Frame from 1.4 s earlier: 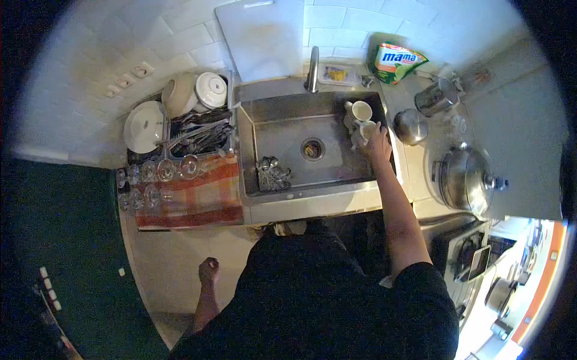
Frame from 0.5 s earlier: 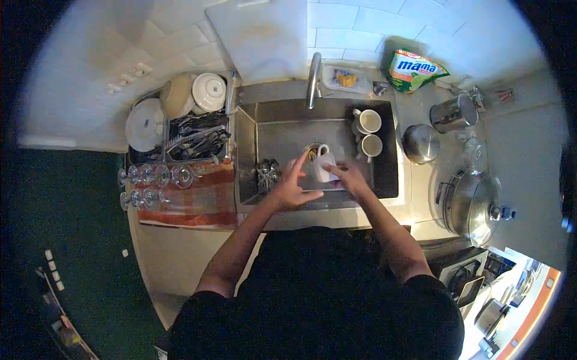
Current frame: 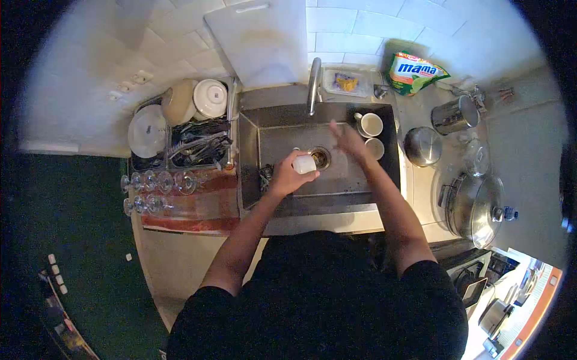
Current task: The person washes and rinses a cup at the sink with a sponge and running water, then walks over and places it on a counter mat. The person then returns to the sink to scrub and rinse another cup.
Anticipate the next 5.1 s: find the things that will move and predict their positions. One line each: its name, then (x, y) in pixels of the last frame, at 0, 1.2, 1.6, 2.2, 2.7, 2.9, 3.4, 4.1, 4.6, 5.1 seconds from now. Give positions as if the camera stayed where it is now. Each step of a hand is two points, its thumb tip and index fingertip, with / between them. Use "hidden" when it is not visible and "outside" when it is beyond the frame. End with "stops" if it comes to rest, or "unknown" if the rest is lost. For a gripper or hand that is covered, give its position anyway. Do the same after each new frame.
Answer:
white ceramic cup: (304, 164) (303, 129) (305, 129) (304, 126) (307, 125) (305, 126) (301, 129) (297, 145) (288, 158) (287, 165)
left hand: (318, 174)/(308, 155) (290, 121)/(306, 129) (290, 118)/(303, 120) (300, 118)/(307, 119) (297, 118)/(302, 118) (294, 123)/(306, 126) (290, 120)/(306, 125) (304, 152)/(295, 138) (295, 166)/(293, 151) (295, 175)/(292, 157)
right hand: (329, 129)/(340, 127) (308, 131)/(308, 136) (308, 124)/(310, 119) (303, 122)/(313, 114) (308, 120)/(317, 112) (304, 129)/(313, 122) (301, 140)/(300, 129) (326, 116)/(327, 106) (336, 111)/(332, 95) (340, 78)/(344, 75)

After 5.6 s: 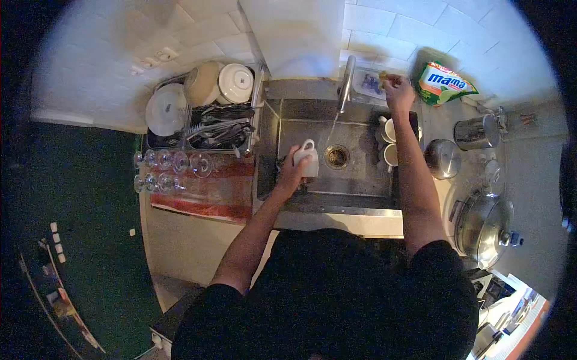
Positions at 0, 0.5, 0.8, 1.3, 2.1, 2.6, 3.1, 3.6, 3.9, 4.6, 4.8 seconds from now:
white ceramic cup: (307, 161) (314, 156) (311, 156) (320, 156) (321, 158) (319, 155) (323, 152) (317, 151) (311, 157) (322, 164) (318, 158)
yellow sponge: (385, 79) (390, 79) (385, 80) (336, 144) (331, 163) (330, 161) hidden hidden hidden hidden hidden
left hand: (308, 158)/(303, 149) (303, 147)/(311, 146) (300, 148)/(310, 146) (311, 143)/(322, 144) (324, 165)/(324, 146) (328, 169)/(319, 142) (329, 173)/(325, 132) (327, 166)/(319, 142) (296, 138)/(319, 146) (321, 174)/(334, 143) (300, 149)/(320, 137)
right hand: (385, 82)/(389, 79) (380, 78)/(389, 77) (384, 82)/(387, 78) (332, 145)/(335, 146) (331, 176)/(324, 165) (336, 149)/(325, 154) (335, 150)/(331, 148) (328, 158)/(329, 157) (326, 171)/(325, 164) (330, 155)/(325, 160) (327, 160)/(325, 161)

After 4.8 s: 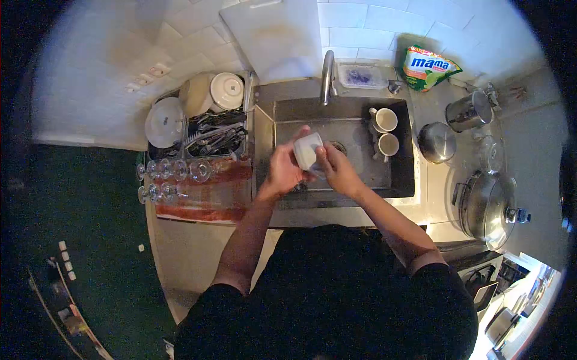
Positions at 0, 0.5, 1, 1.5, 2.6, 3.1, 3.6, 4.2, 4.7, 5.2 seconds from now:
white ceramic cup: (308, 151) (306, 144) (304, 144) (311, 142) (308, 149) (298, 159) (299, 156) (301, 154) (312, 153) (303, 145)
yellow sponge: hidden hidden (318, 146) hidden hidden hidden (301, 138) (314, 135) (330, 131) (309, 145)
left hand: (289, 144)/(308, 131) (317, 153)/(306, 128) (299, 141)/(300, 126) (290, 137)/(306, 129) (286, 138)/(304, 142) (288, 143)/(305, 137) (286, 136)/(304, 137) (282, 137)/(304, 137) (298, 139)/(314, 143) (296, 142)/(307, 137)
right hand: (316, 151)/(315, 153) (322, 159)/(325, 138) (324, 175)/(310, 159) (311, 168)/(298, 148) (319, 134)/(310, 127) (300, 165)/(292, 144) (306, 144)/(301, 134) (321, 137)/(316, 136) (327, 135)/(331, 138) (320, 157)/(312, 144)

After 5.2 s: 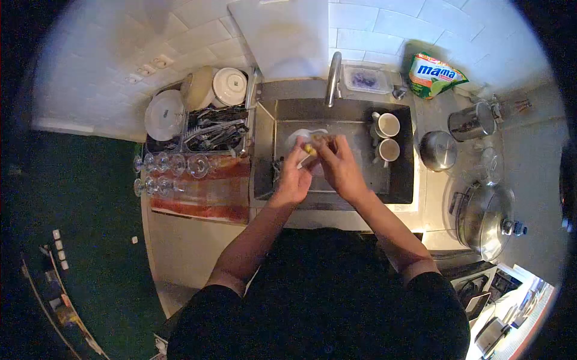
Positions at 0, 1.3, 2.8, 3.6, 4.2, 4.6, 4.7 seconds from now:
white ceramic cup: (305, 146) (320, 149) (309, 152) (313, 150) (316, 152) (310, 156) (311, 156)
yellow sponge: (311, 147) (346, 139) (325, 138) (334, 148) (329, 145) stops
left hand: (298, 143)/(309, 138) (324, 156)/(315, 138) (286, 139)/(311, 135) (320, 150)/(314, 136) (325, 154)/(312, 132) (305, 151)/(307, 145) (310, 154)/(305, 146)
right hand: (321, 159)/(314, 145) (346, 144)/(341, 146) (329, 149)/(325, 139) (335, 147)/(336, 151) (336, 151)/(335, 135) (324, 157)/(324, 141) (325, 161)/(326, 146)

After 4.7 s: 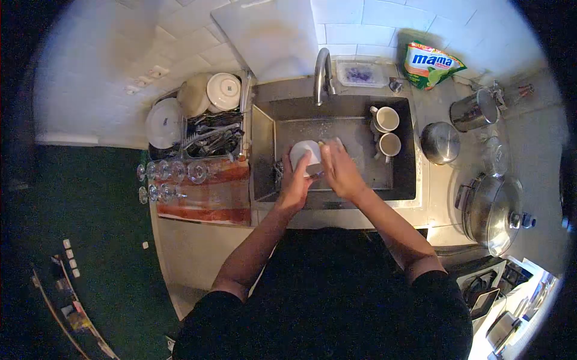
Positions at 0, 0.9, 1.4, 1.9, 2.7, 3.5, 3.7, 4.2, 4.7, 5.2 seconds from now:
white ceramic cup: (306, 157) (322, 148) (317, 156) (307, 151) (314, 155) (317, 157) (315, 157) (317, 157) (319, 152) (316, 159)
yellow sponge: (321, 144) (331, 139) (337, 137) (329, 134) (316, 130) (329, 134) (332, 136) (330, 134) (330, 139) (323, 137)
left hand: (304, 154)/(299, 146) (320, 161)/(307, 128) (296, 142)/(318, 142) (302, 144)/(312, 139) (312, 150)/(315, 143) (306, 141)/(315, 142) (296, 143)/(316, 140) (304, 145)/(324, 146) (331, 143)/(324, 147) (303, 142)/(317, 147)
right hand: (319, 161)/(320, 145) (341, 138)/(329, 143) (337, 143)/(335, 141) (316, 163)/(312, 134) (323, 132)/(312, 127) (342, 136)/(338, 140) (345, 137)/(326, 132) (332, 139)/(330, 139) (329, 150)/(328, 135) (327, 145)/(324, 128)

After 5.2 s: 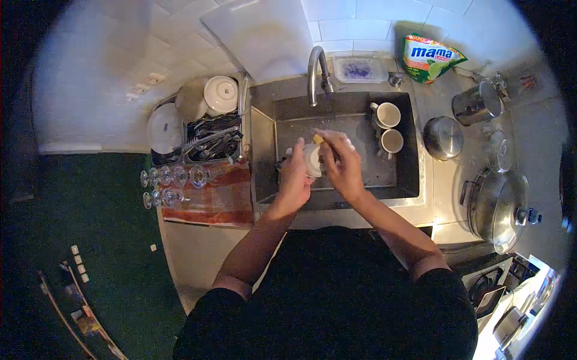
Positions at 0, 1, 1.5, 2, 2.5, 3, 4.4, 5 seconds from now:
white ceramic cup: (313, 160) (314, 155) (314, 174) (320, 169) (324, 166) (318, 170) (309, 174) (304, 166)
yellow sponge: (318, 139) (328, 137) (317, 146) (332, 149) (337, 154) (329, 166) (353, 95) (356, 69)
left hand: (299, 144)/(313, 148) (296, 146)/(311, 142) (305, 168)/(306, 159) (308, 154)/(316, 151) (315, 151)/(327, 150) (313, 160)/(321, 155) (299, 166)/(298, 157) (294, 157)/(298, 152)
right hand: (323, 146)/(319, 129) (333, 143)/(331, 140) (323, 153)/(317, 144) (338, 152)/(331, 152) (344, 157)/(339, 152) (328, 180)/(323, 171) (359, 98)/(358, 92) (341, 92)/(340, 87)

